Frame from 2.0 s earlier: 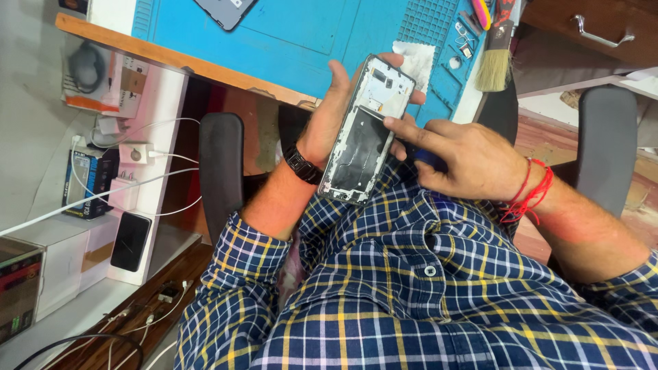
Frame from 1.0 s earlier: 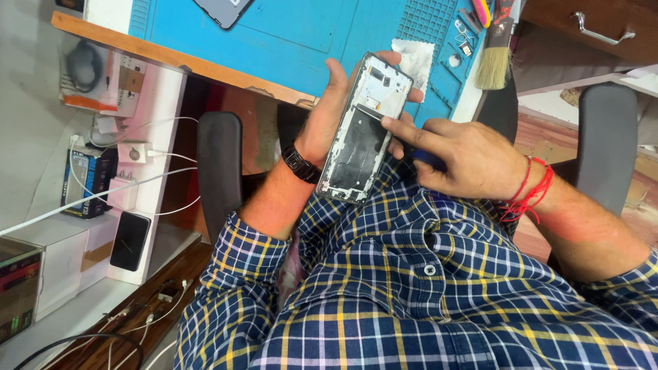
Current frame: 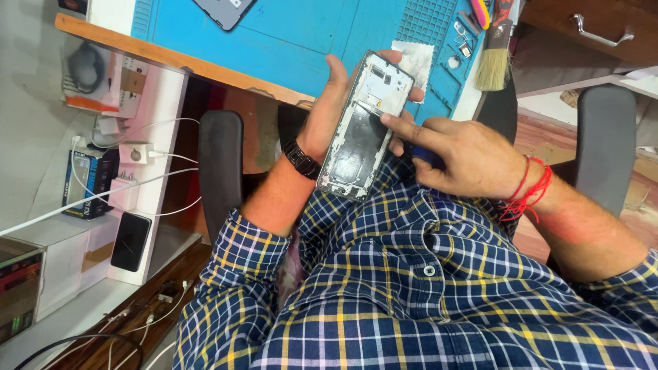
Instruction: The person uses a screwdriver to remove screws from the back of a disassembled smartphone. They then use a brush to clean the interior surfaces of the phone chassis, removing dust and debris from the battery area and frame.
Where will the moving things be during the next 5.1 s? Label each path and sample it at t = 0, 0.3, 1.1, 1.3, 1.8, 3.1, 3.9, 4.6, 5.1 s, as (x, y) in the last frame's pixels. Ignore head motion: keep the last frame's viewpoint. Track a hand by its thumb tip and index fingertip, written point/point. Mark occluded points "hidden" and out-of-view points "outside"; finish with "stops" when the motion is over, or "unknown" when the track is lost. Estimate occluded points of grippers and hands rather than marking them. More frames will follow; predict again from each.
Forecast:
disassembled smartphone chassis: (365, 125) (365, 124) (364, 122) (368, 113) (375, 81) (375, 79) (391, 54) stops
blue electric screwdriver tool: (429, 155) (428, 155) (427, 158) (433, 146) (436, 99) (437, 104) (457, 103) stops
left hand: (323, 57)/(398, 56) (323, 55)/(397, 55) (321, 52)/(399, 51) (339, 43)/(400, 41) (341, 18)/outside (346, 13)/(374, 8) (426, 84)/(374, 3) (401, 80)/(391, 38) (407, 87)/(395, 44)
right hand: (419, 165)/(384, 116) (419, 166)/(384, 117) (417, 169)/(380, 119) (422, 157)/(394, 99) (428, 111)/(401, 58) (430, 118)/(401, 70) (430, 103)/(436, 47) stops

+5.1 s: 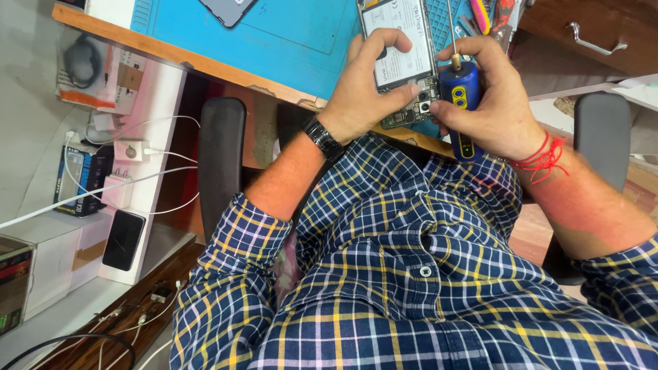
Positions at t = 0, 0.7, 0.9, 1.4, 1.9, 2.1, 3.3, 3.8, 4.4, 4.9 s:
disassembled smartphone chassis: (399, 56) (399, 58) (400, 59) (379, 74) (376, 82) (378, 84) (376, 87) stops
blue electric screwdriver tool: (462, 109) (458, 109) (459, 110) (431, 138) (442, 111) (441, 106) (437, 106) stops
left hand: (413, 90)/(403, 47) (410, 91)/(399, 49) (412, 92)/(400, 46) (365, 50)/(358, 9) (350, 37)/(395, 21) (346, 34)/(390, 12) (353, 35)/(395, 17) (351, 35)/(394, 18) (355, 35)/(397, 18) (355, 35)/(399, 19)
right hand: (434, 108)/(446, 57) (433, 113)/(445, 66) (435, 115)/(448, 69) (409, 169)/(414, 109) (435, 125)/(415, 73) (429, 125)/(405, 75) (424, 128)/(394, 82) stops

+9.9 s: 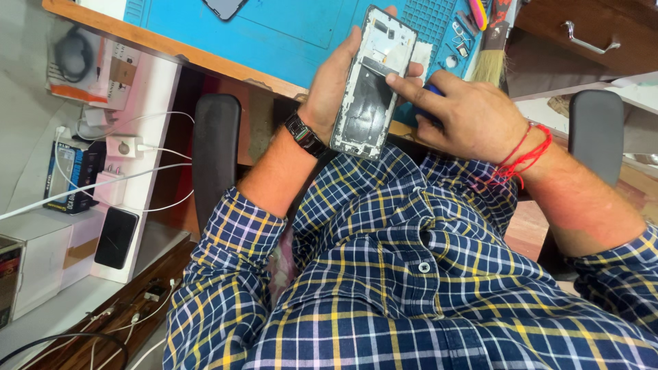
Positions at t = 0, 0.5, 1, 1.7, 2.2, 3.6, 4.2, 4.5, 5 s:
left hand: (351, 28)/(397, 12) (350, 26)/(396, 11) (350, 25)/(396, 12) (351, 24)/(398, 12) (351, 24)/(399, 13) (350, 24)/(401, 19) (351, 23)/(401, 23) (350, 23)/(404, 26) (346, 24)/(404, 32)
right hand: (420, 123)/(390, 78) (419, 125)/(388, 80) (419, 123)/(388, 78) (419, 123)/(389, 78) (420, 121)/(390, 75) (420, 120)/(389, 74) (420, 118)/(390, 72) (420, 119)/(389, 74) (413, 135)/(377, 101)

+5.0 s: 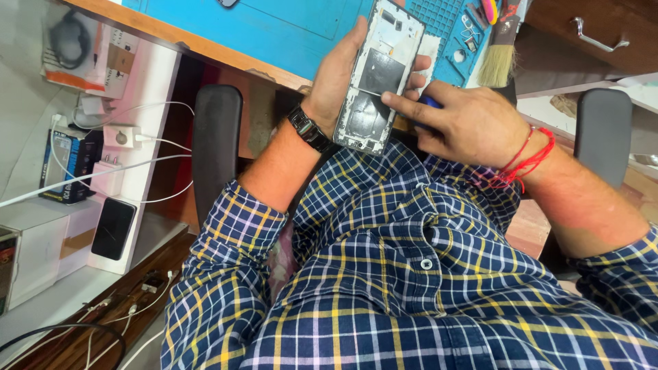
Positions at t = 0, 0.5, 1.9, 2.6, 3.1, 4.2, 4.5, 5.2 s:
blue electric screwdriver tool: (432, 105) (431, 104) (429, 109) (419, 126) (418, 129) (415, 131) (418, 127) (422, 127)
left hand: (355, 17)/(413, 28) (356, 17)/(412, 33) (352, 15)/(414, 33) (348, 16)/(408, 29) (347, 15)/(406, 28) (348, 14)/(407, 28) (347, 12)/(406, 27) (343, 10)/(409, 22)
right hand: (419, 133)/(384, 97) (419, 133)/(382, 95) (416, 140)/(377, 106) (413, 159)/(370, 131) (413, 161)/(369, 137) (415, 166)/(368, 144) (414, 160)/(369, 133) (422, 164)/(377, 135)

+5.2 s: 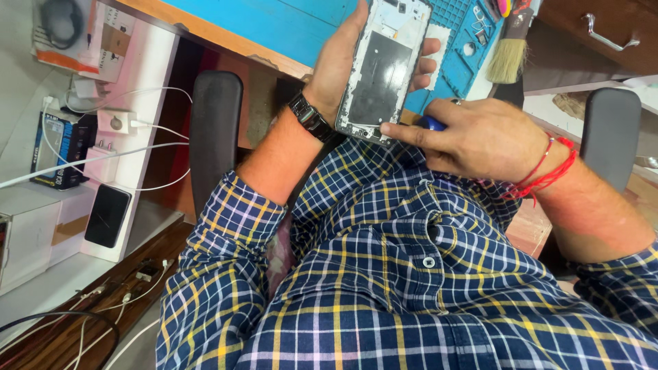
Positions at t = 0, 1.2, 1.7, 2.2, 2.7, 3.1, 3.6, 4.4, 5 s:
left hand: outside/(425, 14) (357, 3)/(416, 2) outside (359, 2)/outside (358, 1)/(418, 7) (356, 2)/(416, 5) (356, 2)/(419, 13) stops

